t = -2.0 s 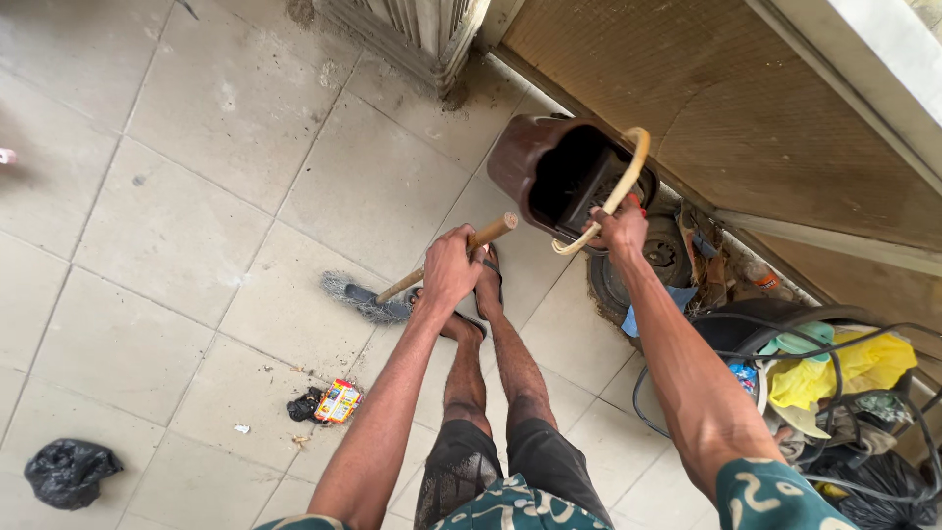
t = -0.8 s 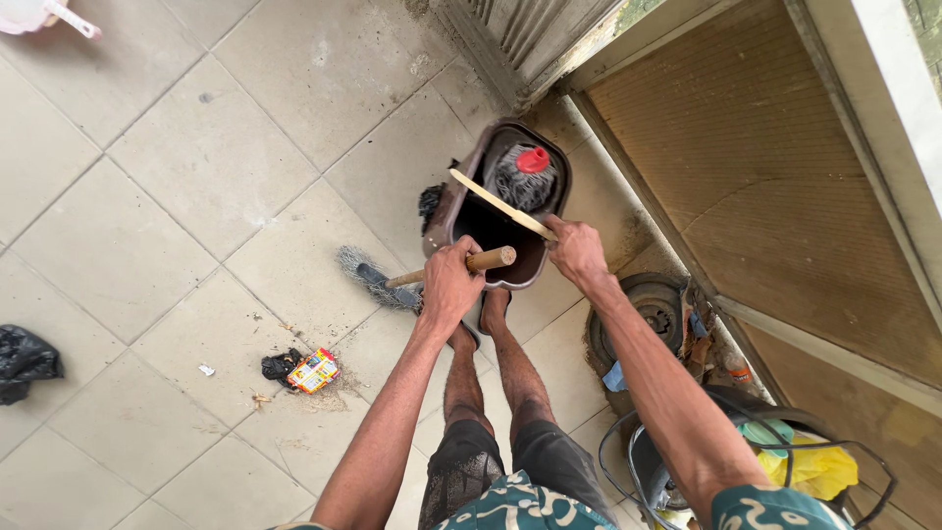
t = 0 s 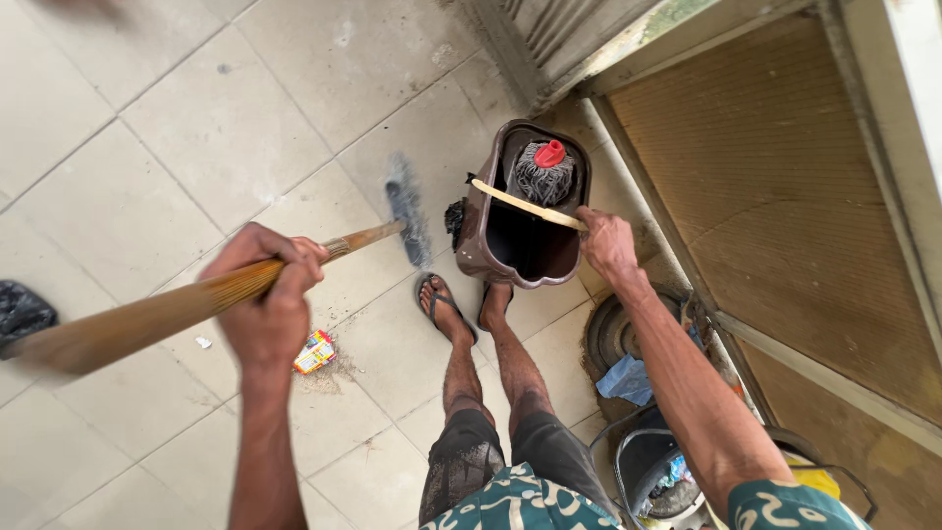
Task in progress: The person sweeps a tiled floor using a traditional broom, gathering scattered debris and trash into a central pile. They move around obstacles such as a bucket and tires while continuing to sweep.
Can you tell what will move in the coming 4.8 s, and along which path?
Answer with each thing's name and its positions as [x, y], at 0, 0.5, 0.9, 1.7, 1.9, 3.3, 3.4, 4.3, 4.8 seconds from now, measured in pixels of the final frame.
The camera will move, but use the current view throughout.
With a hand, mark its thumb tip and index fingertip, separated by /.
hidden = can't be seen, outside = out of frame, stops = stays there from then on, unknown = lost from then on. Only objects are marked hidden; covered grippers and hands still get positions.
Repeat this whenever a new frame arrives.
broom with wooden handle: [346, 244] [360, 226] [387, 224] [316, 221] [304, 222] [423, 209] [407, 206] [523, 211] [510, 215]
brown mop bucket: [525, 205] [516, 196] [520, 196] [581, 229] [574, 236] [606, 226] [606, 229] [605, 267] [606, 251]
crumpled black plastic bag: [455, 219] [455, 219] [455, 219] [455, 219] [455, 219] [458, 212] [436, 211] [279, 206] [279, 206]
crumpled black plastic bag: hidden hidden hidden hidden hidden [511, 214] [511, 214] [534, 205] [412, 208]
left hand: [295, 261]/[296, 266] [317, 236]/[317, 235] [370, 226]/[373, 229] [325, 224]/[330, 227] [303, 219]/[311, 229] [425, 209]/[427, 211] [412, 207]/[415, 210] [500, 205]/[502, 208] [532, 219]/[529, 214]
right hand: [594, 229]/[579, 216] [584, 217]/[577, 205] [600, 207]/[591, 198] [660, 255]/[650, 240] [673, 268]/[663, 249] [699, 250]/[688, 244] [690, 261]/[685, 243] [677, 293]/[674, 276] [655, 279]/[665, 265]

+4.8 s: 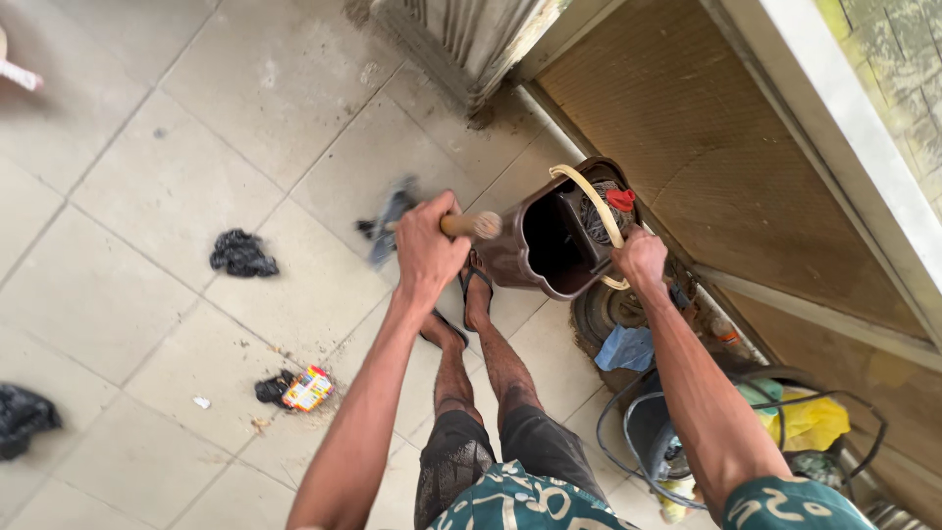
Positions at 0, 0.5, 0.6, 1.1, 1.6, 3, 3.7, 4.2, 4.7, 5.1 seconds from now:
broom with wooden handle: [434, 224] [535, 212] [543, 213] [534, 209] [539, 216] [526, 147] [501, 139] [529, 145] [495, 146] [476, 122]
brown mop bucket: [562, 231] [559, 212] [562, 212] [565, 177] [570, 179] [576, 195] stops
crumpled black plastic bag: [368, 230] [338, 225] stops
left hand: [458, 223]/[452, 218] [559, 212]/[544, 215] [571, 207]/[558, 216] [566, 208]/[553, 216] [569, 214]/[552, 220] [540, 156]/[535, 143] [508, 146]/[495, 138] [540, 154]/[533, 144] [503, 157]/[494, 145] [495, 128]/[481, 121]
right hand: [615, 249]/[623, 233] [596, 249]/[614, 245] [595, 248]/[610, 244] [587, 209]/[597, 207] [601, 213]/[613, 207] [565, 121]/[582, 115] [514, 128]/[515, 117] [576, 118]/[583, 111] [524, 129]/[523, 116] [499, 122]/[498, 110]

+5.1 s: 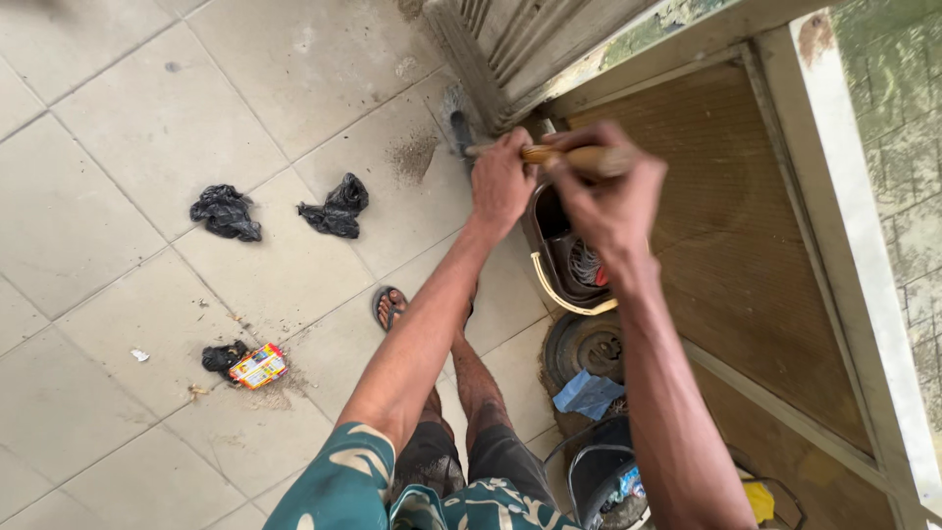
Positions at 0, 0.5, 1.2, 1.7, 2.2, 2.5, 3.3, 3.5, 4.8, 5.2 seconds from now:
broom with wooden handle: [527, 153] [400, 199] [469, 101] [354, 135] outside [306, 38] outside outside outside outside
crumpled black plastic bag: [336, 208] [316, 233] [247, 300] stops
left hand: [537, 161]/[526, 151] [411, 206]/[404, 192] [480, 122]/[472, 104] [386, 149]/[379, 130] outside [342, 76]/[336, 56] outside outside outside outside
right hand: [559, 163]/[562, 152] [439, 197]/[441, 186] [480, 89]/[483, 81] [415, 100]/[419, 86] outside outside outside outside outside outside

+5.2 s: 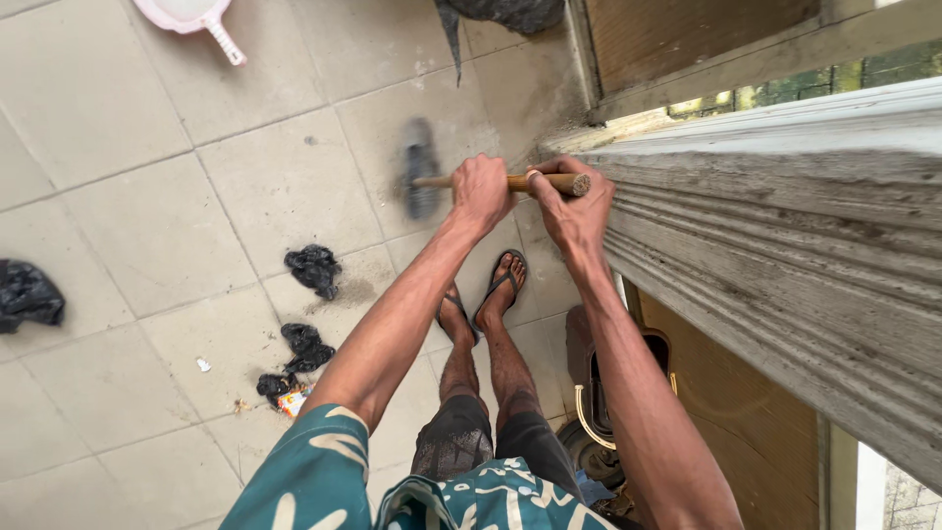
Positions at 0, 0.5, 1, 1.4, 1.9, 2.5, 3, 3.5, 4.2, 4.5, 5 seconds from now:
broom with wooden handle: [493, 183] [557, 149] [497, 206] [389, 252] [599, 105] [592, 121] [455, 176] [491, 134] [287, 142] [318, 46] [257, 99]
crumpled black plastic bag: [312, 269] [312, 269] [312, 269] [298, 285] [282, 297] stops
left hand: [500, 188]/[498, 181] [573, 154]/[570, 146] [513, 214]/[508, 206] [432, 249]/[429, 242] [606, 95]/[602, 91] [600, 129]/[589, 124] [477, 179]/[474, 173] [496, 130]/[499, 132] [337, 145]/[331, 141] [366, 51]/[358, 50] [305, 106]/[297, 101]
right hand: [535, 174]/[533, 172] [616, 149]/[616, 141] [538, 212]/[538, 210] [459, 233]/[456, 227] [642, 114]/[638, 106] [619, 118]/[620, 118] [504, 162]/[503, 160] [533, 126]/[535, 123] [298, 111]/[299, 107] [300, 0]/outside [253, 66]/[257, 62]

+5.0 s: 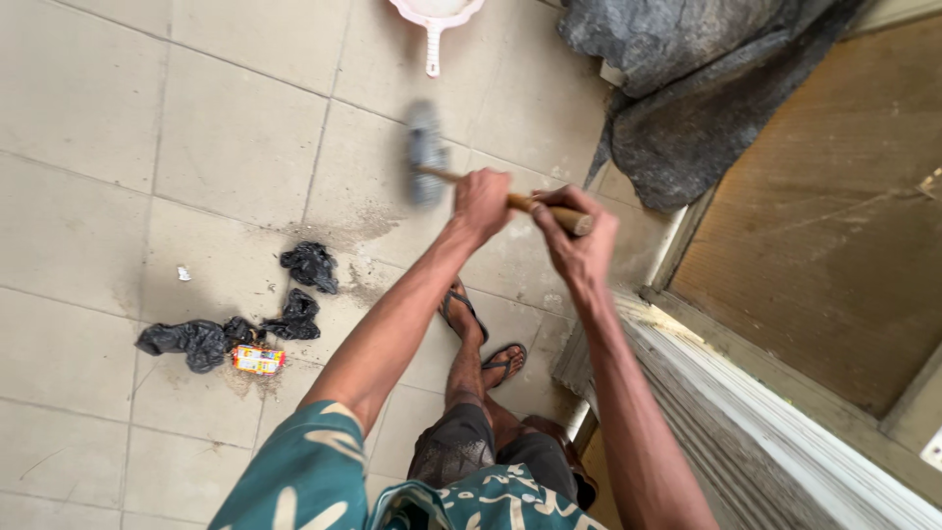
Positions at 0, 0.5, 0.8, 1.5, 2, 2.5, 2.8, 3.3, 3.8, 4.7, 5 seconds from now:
broom with wooden handle: [493, 194] [522, 158] [486, 157] [361, 252] [392, 335] [282, 248] [291, 256] [306, 225] [240, 339] [236, 327] [205, 449]
crumpled black plastic bag: [309, 265] [309, 265] [309, 265] [309, 265] [309, 265] [245, 217] hidden hidden hidden [187, 172] [187, 172]
crumpled black plastic bag: [294, 317] [294, 317] [294, 317] [294, 317] [294, 317] [294, 317] [294, 317] [294, 317] [294, 317] [254, 148] [256, 102]
left hand: [505, 202]/[502, 194] [533, 164]/[524, 164] [501, 163]/[490, 163] [390, 215]/[377, 234] [399, 302]/[401, 322] [306, 198]/[297, 205] [316, 207]/[312, 220] [326, 177]/[325, 185] [273, 303]/[268, 301] [264, 270]/[260, 269] [233, 395]/[226, 396]
right hand: [540, 209]/[542, 205] [550, 163]/[556, 155] [497, 155]/[499, 154] [359, 234]/[352, 219] [364, 348]/[362, 345] [271, 283]/[256, 284] [252, 268]/[239, 267] [263, 255]/[251, 256] [192, 357]/[179, 361] [199, 389]/[181, 395] [158, 496]/[136, 500]

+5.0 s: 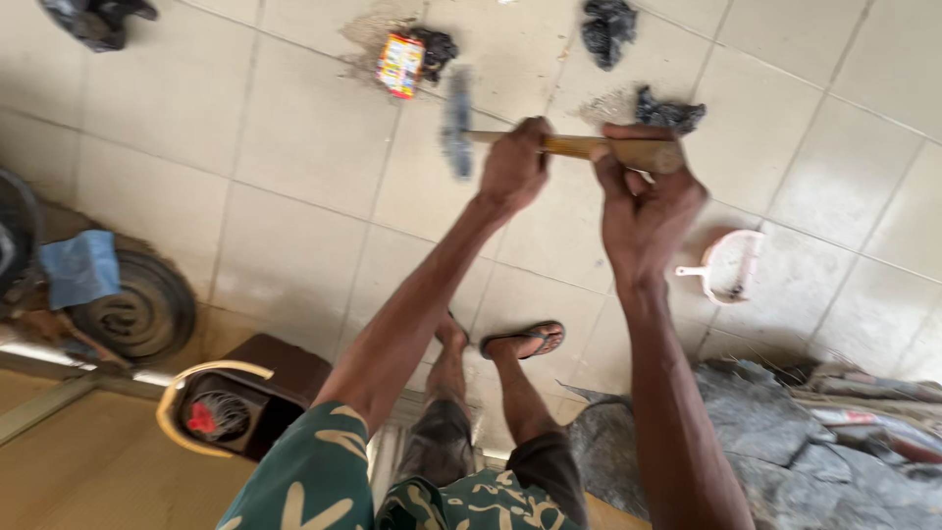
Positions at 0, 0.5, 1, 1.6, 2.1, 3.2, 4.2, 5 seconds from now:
broom with wooden handle: [545, 144] [300, 96] [442, 29] outside outside outside outside outside
small black plastic bag: [434, 50] [434, 50] [437, 42] [525, 31] [603, 22] stops
red and yellow wrapper: [400, 65] [400, 65] [415, 59] [587, 49] stops
large black plastic bag: [96, 21] [96, 21] [96, 21] [96, 21] outside outside outside outside
left hand: [542, 145]/[544, 138] [314, 108]/[316, 101] [456, 62]/[457, 56] outside outside outside outside outside
right hand: [604, 153]/[614, 136] [332, 93]/[333, 78] outside outside outside outside outside outside

